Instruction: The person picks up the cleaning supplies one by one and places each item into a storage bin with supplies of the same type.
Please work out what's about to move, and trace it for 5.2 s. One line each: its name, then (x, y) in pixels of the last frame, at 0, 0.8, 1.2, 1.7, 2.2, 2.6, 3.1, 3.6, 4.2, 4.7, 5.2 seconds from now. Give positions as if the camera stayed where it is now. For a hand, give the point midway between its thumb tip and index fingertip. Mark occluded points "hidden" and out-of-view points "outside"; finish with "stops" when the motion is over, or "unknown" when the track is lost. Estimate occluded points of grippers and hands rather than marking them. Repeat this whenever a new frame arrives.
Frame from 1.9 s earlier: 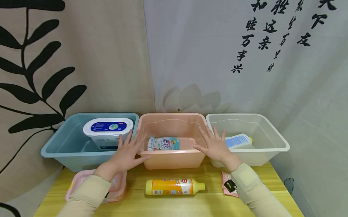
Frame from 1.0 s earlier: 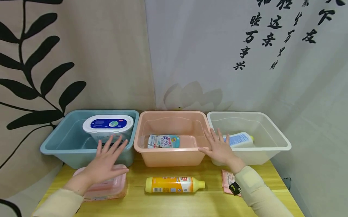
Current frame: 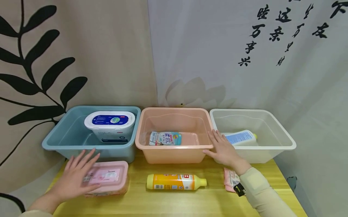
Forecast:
pink lidded plastic box: (102, 178) (102, 178) (102, 178) (102, 178) (101, 177) (101, 178) (102, 175) (103, 173) (98, 165) (95, 155) (93, 149)
left hand: (99, 168) (105, 175) (105, 176) (105, 177) (102, 181) (102, 181) (103, 179) (101, 176) (98, 170) (95, 161) (92, 155)

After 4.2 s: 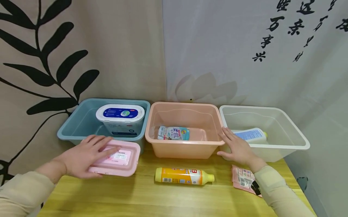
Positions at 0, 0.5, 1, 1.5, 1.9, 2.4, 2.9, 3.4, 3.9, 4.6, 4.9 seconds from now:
pink lidded plastic box: (110, 157) (108, 148) (106, 141) (103, 128) (107, 122) (112, 120) (116, 121) (118, 123) stops
left hand: (110, 162) (108, 153) (105, 147) (103, 134) (106, 128) (112, 125) (117, 126) (119, 128) stops

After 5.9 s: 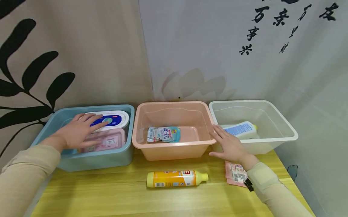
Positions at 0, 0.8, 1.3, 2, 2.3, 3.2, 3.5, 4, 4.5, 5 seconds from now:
left hand: (102, 133) (123, 130) (130, 132) (139, 139) (140, 143) (142, 148) unknown

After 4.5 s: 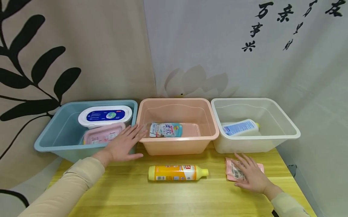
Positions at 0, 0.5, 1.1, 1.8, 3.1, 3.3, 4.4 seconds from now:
pink refill pouch: (245, 171) (245, 171) (245, 171) (245, 170) (242, 169) (240, 167) (230, 160)
right hand: (229, 171) (229, 173) (227, 172) (228, 172) (224, 171) (223, 171) (214, 165)

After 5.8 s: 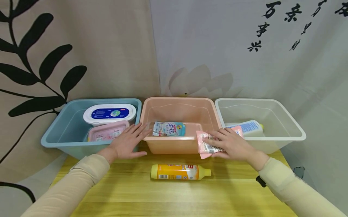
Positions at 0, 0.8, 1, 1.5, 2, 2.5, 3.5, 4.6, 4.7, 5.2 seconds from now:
pink refill pouch: (220, 141) (209, 130) (206, 126) (200, 124) (194, 123) (189, 121) (183, 133) stops
right hand: (203, 148) (192, 135) (190, 132) (183, 128) (177, 127) (174, 126) (176, 124) (187, 131) (187, 134) (188, 152)

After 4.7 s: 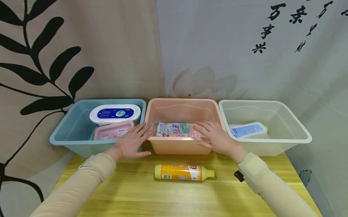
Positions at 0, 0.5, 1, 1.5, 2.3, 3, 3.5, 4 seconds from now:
right hand: (191, 134) (192, 153) (188, 169) (186, 173) (185, 173) (184, 173) (183, 173) (186, 174)

